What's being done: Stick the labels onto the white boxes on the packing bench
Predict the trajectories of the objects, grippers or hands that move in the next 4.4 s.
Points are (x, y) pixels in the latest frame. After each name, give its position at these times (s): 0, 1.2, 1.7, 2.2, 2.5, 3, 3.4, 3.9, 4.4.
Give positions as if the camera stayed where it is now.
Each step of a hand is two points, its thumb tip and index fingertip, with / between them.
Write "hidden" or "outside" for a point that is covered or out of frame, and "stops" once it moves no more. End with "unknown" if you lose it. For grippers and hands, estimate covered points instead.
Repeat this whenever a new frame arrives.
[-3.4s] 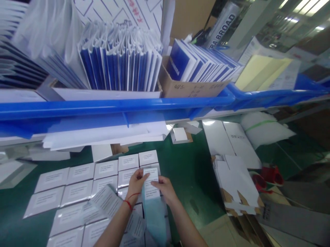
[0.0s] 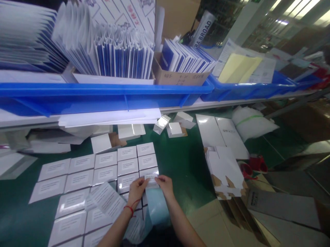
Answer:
light blue label backing strip: (156, 204) (155, 207) (155, 206) (160, 222) (160, 228) (157, 217) stops
white printed label: hidden hidden hidden (153, 201) (154, 204) (154, 193) (155, 193) stops
right hand: (155, 177)/(155, 178) (155, 173)/(154, 178) (154, 176)/(154, 178) (157, 206)/(161, 209) (158, 205)/(160, 209) (158, 192)/(158, 196) (157, 189)/(156, 195) (158, 190)/(157, 198) (160, 193)/(157, 198)

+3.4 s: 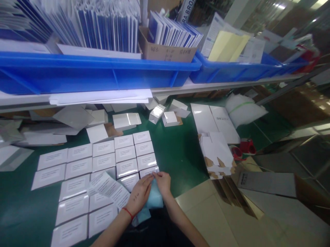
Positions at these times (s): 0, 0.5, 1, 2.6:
light blue label backing strip: (155, 197) (155, 198) (154, 198) (159, 208)
long strip of printed labels: (114, 191) (114, 191) (114, 191) (120, 200)
left hand: (150, 184)/(155, 177) (150, 185)/(156, 177) (150, 183)/(157, 175) (123, 199)/(124, 188)
right hand: (154, 172)/(154, 178) (155, 174)/(155, 180) (157, 176)/(154, 180) (160, 208)/(158, 204)

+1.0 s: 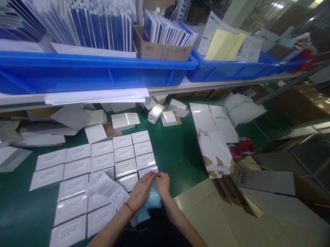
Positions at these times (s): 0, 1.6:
light blue label backing strip: (153, 198) (157, 208)
long strip of printed labels: (113, 191) (119, 199)
left hand: (149, 183)/(156, 175) (122, 199)/(122, 188)
right hand: (156, 175)/(153, 180) (159, 208)/(157, 203)

